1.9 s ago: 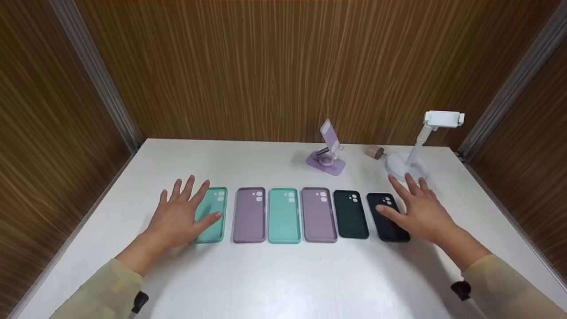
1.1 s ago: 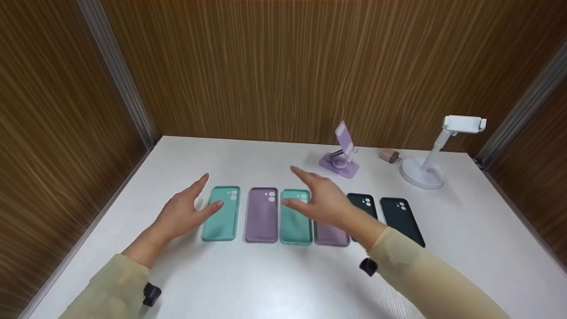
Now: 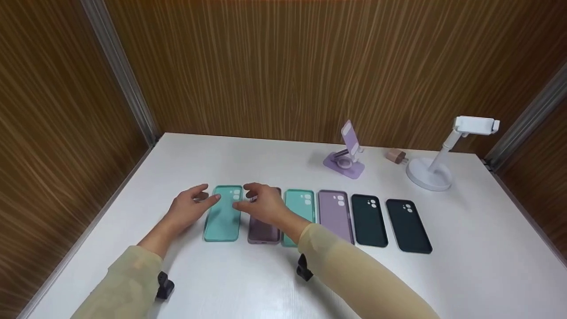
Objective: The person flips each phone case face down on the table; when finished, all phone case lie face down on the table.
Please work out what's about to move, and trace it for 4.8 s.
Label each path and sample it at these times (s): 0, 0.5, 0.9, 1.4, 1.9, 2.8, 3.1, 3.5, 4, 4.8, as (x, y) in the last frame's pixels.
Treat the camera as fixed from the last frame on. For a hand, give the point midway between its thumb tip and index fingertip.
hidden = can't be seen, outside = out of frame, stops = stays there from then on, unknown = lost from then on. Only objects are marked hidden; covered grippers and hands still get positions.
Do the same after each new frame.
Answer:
mint green phone case: (224, 213) (224, 213) (224, 213) (224, 213) (224, 213) (227, 206) (227, 205) (227, 204) (231, 204) (237, 205)
left hand: (219, 187) (221, 193) (221, 195) (221, 197) (218, 197) (225, 185) (226, 184) (227, 183) (234, 185) (244, 189)
right hand: (244, 192) (242, 200) (241, 203) (240, 206) (241, 206) (242, 207) (241, 205) (241, 203) (246, 188) (251, 185)

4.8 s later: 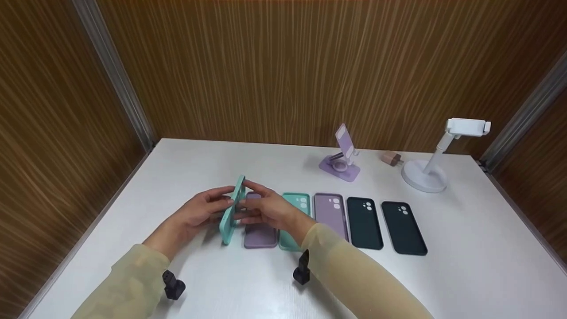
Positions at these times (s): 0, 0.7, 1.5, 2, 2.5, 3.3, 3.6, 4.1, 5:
mint green phone case: (232, 209) (236, 210) (235, 207) (233, 204) (230, 202) (226, 207) (224, 210) (223, 213) (221, 216)
left hand: (240, 193) (242, 196) (240, 196) (237, 193) (231, 191) (225, 194) (224, 195) (224, 198) (222, 201)
right hand: (246, 189) (246, 190) (248, 186) (248, 185) (250, 185) (247, 194) (246, 198) (245, 202) (244, 206)

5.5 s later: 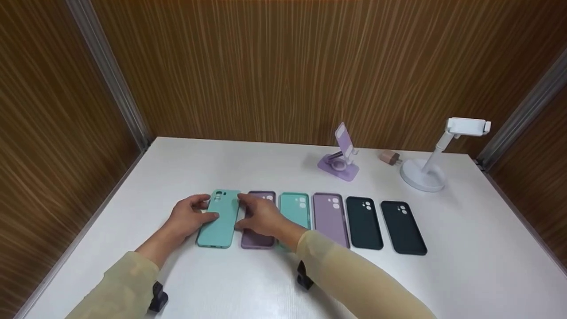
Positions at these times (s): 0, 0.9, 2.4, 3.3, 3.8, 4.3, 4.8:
left hand: (218, 203) (238, 197) (252, 209) (253, 209) (251, 210) (250, 205) (252, 202)
right hand: (242, 207) (270, 193) (276, 211) stops

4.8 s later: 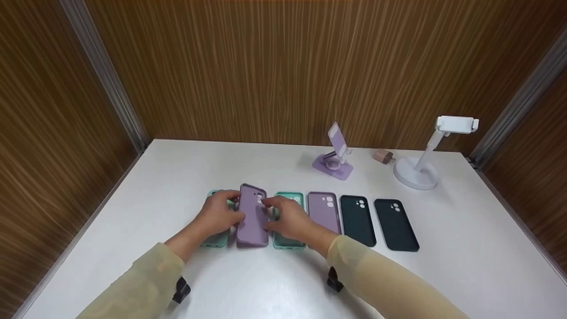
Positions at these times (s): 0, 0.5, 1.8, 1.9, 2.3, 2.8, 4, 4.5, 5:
purple phone case: (252, 214) (255, 214) (257, 214) (258, 214) (259, 214) (261, 216) (268, 207) (264, 206) (257, 205)
left hand: (246, 201) (249, 197) (262, 197) (263, 198) (264, 201) (267, 203) (270, 202) (262, 198) (251, 195)
right hand: (268, 211) (268, 212) (268, 194) (268, 195) (268, 195) (270, 194) (280, 192) (282, 194) (278, 193)

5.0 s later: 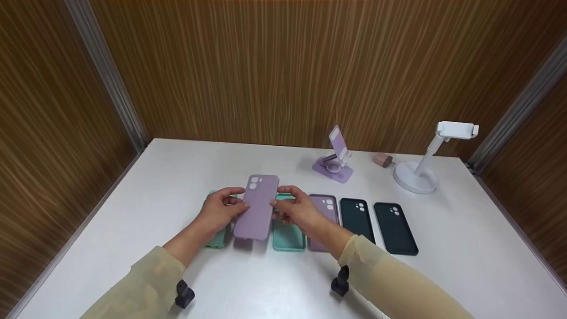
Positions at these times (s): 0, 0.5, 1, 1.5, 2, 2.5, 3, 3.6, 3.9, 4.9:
purple phone case: (257, 206) (255, 206) (253, 205) (253, 210) (253, 213) (251, 215) (251, 216) stops
left hand: (251, 196) (249, 195) (248, 193) (248, 197) (248, 201) (246, 202) (245, 205) (246, 207) (246, 208) (271, 206)
right hand: (278, 194) (277, 189) (275, 192) (271, 201) (272, 204) (270, 207) (269, 211) (268, 212) (268, 213) (304, 206)

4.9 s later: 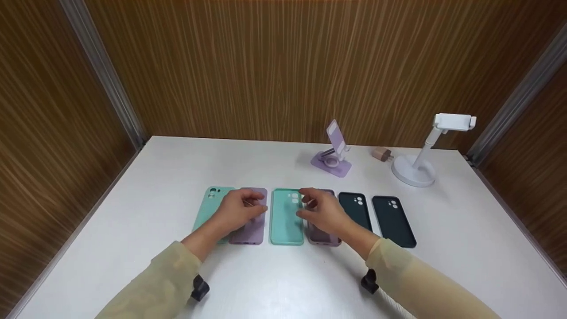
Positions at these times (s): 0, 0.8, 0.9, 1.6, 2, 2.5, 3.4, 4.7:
left hand: (269, 201) (279, 206) (279, 206) (279, 206) (277, 206) (278, 203) (279, 198) (285, 196)
right hand: (302, 200) (303, 209) (302, 209) (302, 209) (302, 209) (302, 211) (298, 212) (297, 203)

